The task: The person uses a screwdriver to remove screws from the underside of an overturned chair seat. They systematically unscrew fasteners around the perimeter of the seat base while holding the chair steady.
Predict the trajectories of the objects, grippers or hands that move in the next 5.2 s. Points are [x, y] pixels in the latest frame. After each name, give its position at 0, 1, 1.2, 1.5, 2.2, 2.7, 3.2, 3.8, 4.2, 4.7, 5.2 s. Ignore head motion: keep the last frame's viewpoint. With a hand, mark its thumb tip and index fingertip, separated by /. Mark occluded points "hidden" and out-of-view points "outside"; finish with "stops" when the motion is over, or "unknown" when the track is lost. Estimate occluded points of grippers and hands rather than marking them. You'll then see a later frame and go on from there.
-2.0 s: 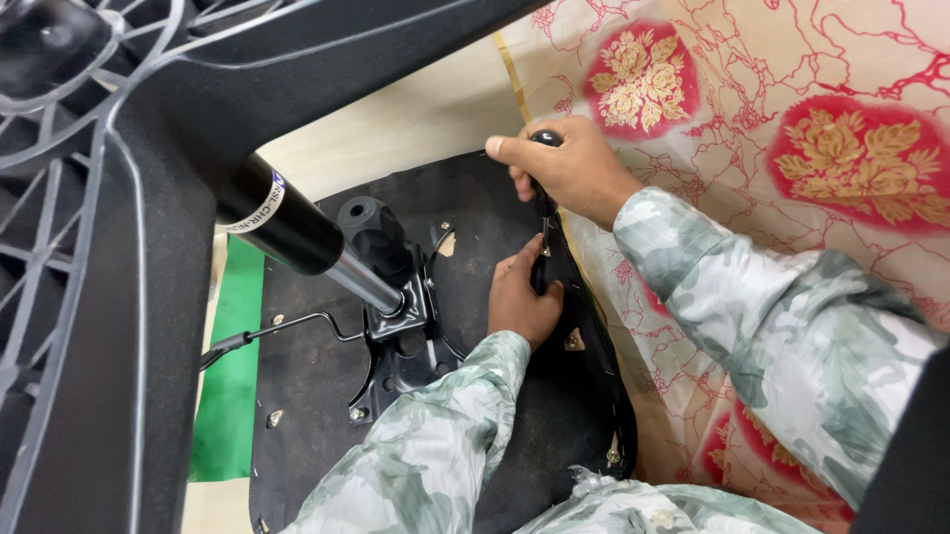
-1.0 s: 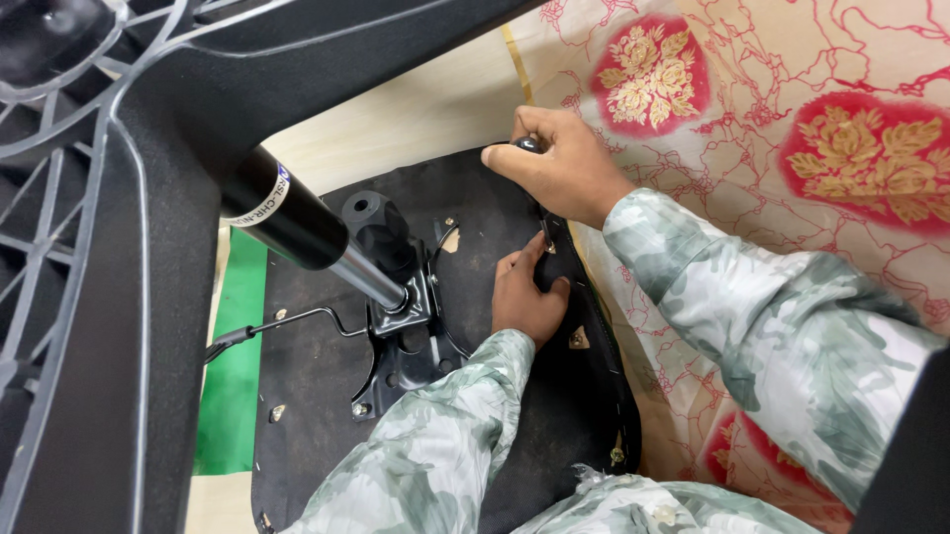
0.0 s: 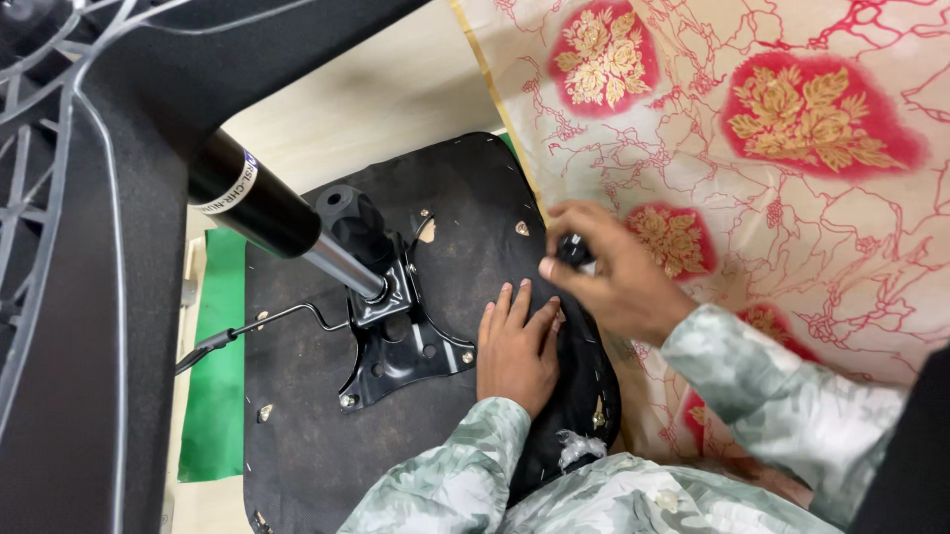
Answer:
black-handled screwdriver: [574, 258] [559, 299] [562, 299] [564, 293] [600, 238] [572, 243] [564, 248] [549, 250] [574, 241] [558, 231] [563, 232]
left hand: [555, 323]/[554, 298] [487, 325]/[401, 325] [485, 332]/[407, 325] [524, 326]/[474, 304] [569, 311]/[562, 300] [569, 309]/[564, 304] [567, 307]/[559, 304] [573, 308]/[562, 304] stops
right hand: [549, 270]/[558, 254] [561, 361]/[535, 343] [557, 359]/[539, 343] [577, 356]/[541, 342] [582, 241]/[587, 217] [551, 262]/[545, 236] [551, 274]/[546, 250] [528, 220]/[527, 240] [544, 227]/[549, 245] [511, 211]/[532, 244] [516, 208]/[534, 242]

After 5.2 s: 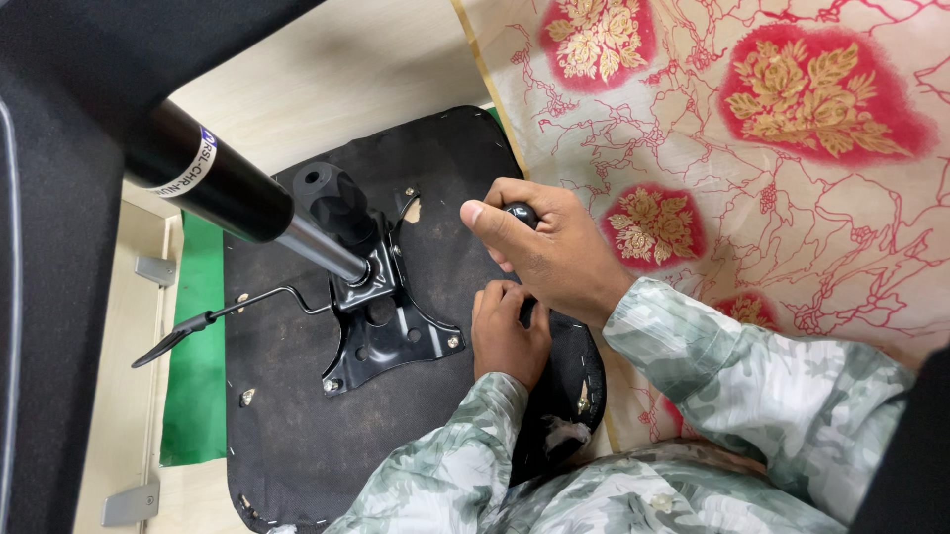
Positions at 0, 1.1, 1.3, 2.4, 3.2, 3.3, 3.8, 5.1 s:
black-handled screwdriver: [522, 234] [523, 251] [518, 251] [515, 260] [524, 254] [526, 253] [530, 239] [491, 257]
right hand: [469, 212]/[492, 246] [471, 234]/[495, 264] [466, 235]/[491, 264] [462, 246]/[482, 271] [474, 237]/[491, 263] [473, 237]/[491, 263] [473, 210]/[498, 250] [442, 243]/[460, 267]

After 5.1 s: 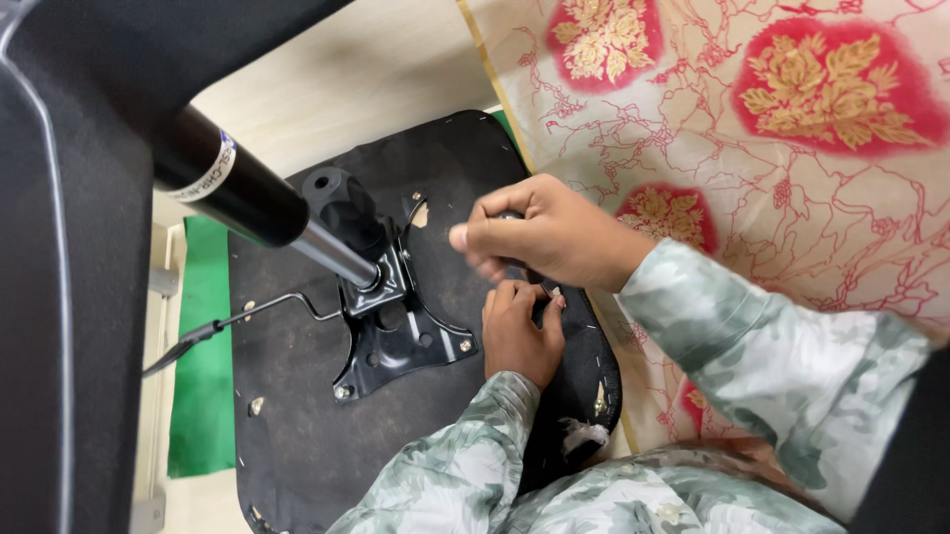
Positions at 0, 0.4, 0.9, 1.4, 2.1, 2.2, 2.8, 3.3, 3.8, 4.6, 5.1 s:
black-handled screwdriver: [515, 246] [538, 221] [527, 245] [562, 231] [536, 217] [539, 226] [547, 226] [531, 214] [535, 223] [554, 227] [525, 260]
right hand: [467, 233]/[484, 257] [478, 187]/[505, 232] [493, 245]/[516, 228] [517, 195]/[495, 191] [519, 159]/[498, 197] [518, 189]/[504, 214] [512, 193]/[487, 211] [512, 165]/[502, 202] [499, 224]/[526, 206] [502, 196]/[517, 231] [477, 247]/[484, 268]

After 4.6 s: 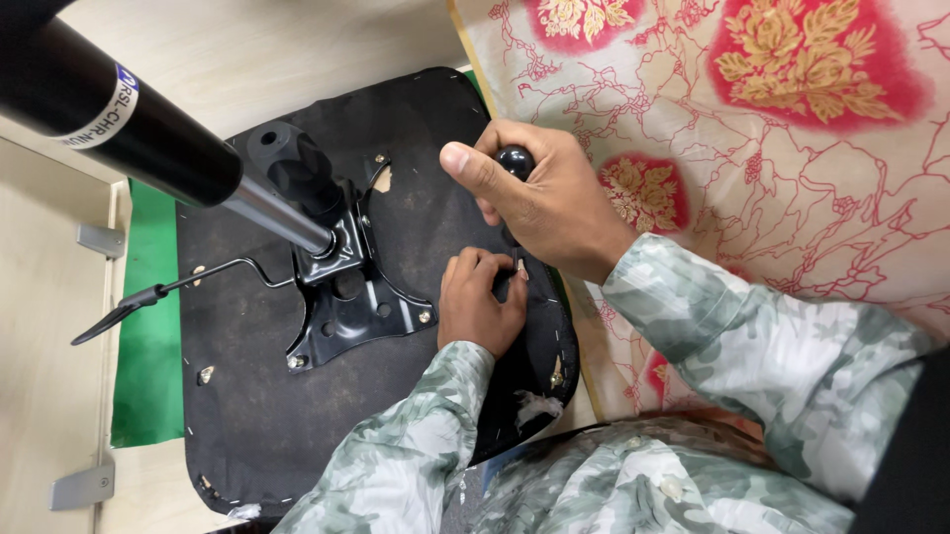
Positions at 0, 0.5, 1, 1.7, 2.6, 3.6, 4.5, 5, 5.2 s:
black-handled screwdriver: [515, 191] [483, 226] [490, 200] [493, 189] [486, 208] [516, 199] [497, 188] [502, 197] [498, 202]
right hand: [459, 155]/[477, 195] [431, 209]/[441, 234] [440, 179]/[459, 194] [434, 138]/[468, 197] [419, 169]/[453, 217] [491, 164]/[507, 172] [477, 119]/[462, 156] [458, 156]/[451, 161] [454, 159]/[429, 176]

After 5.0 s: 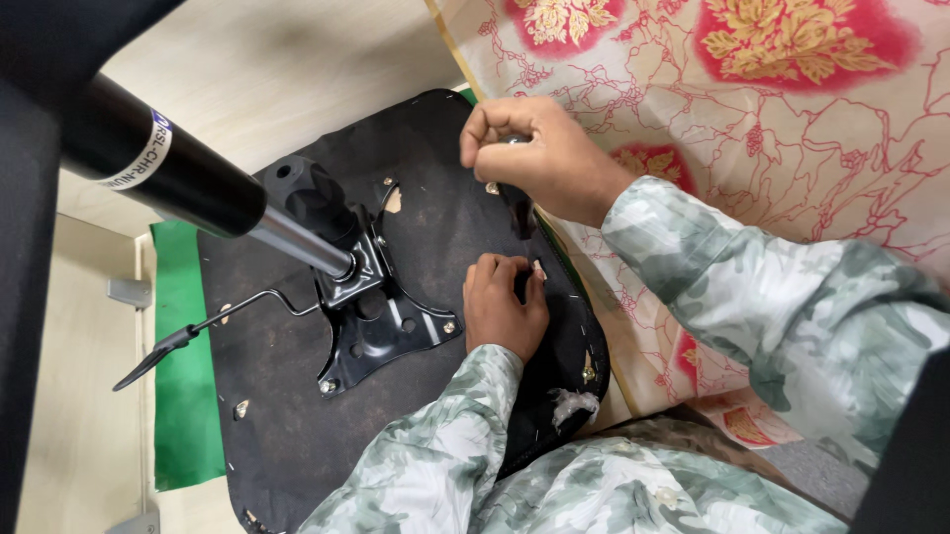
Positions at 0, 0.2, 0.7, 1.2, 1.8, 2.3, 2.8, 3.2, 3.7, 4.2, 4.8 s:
black-handled screwdriver: [517, 197] [514, 202] [506, 198] [517, 205] [518, 199] [505, 206] [515, 201] [502, 220] [508, 217] [506, 210] [524, 204]
right hand: [471, 162]/[464, 168] [469, 165]/[445, 183] [486, 129]/[481, 177] [468, 184]/[501, 182] [451, 159]/[487, 208] [492, 149]/[485, 201] [497, 145]/[482, 190] [456, 195]/[476, 210] [469, 166]/[464, 193] [464, 149]/[470, 196] [490, 150]/[486, 175]

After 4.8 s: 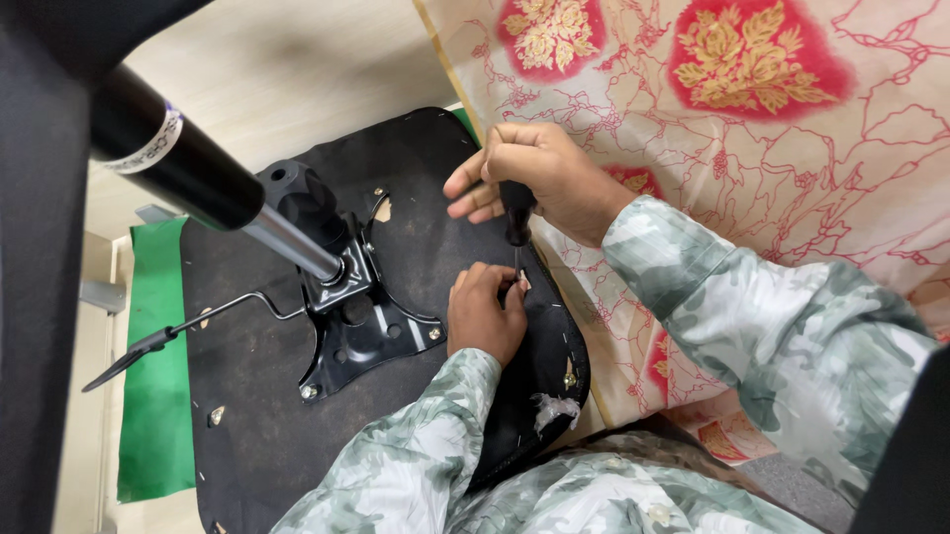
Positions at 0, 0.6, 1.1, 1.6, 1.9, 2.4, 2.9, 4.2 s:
right hand: [487, 155]/[481, 179] [494, 124]/[494, 174] [457, 189]/[486, 189] [452, 170]/[463, 198] [455, 144]/[476, 188] [485, 170]/[478, 192] [452, 166]/[466, 192] [464, 176]/[473, 202]

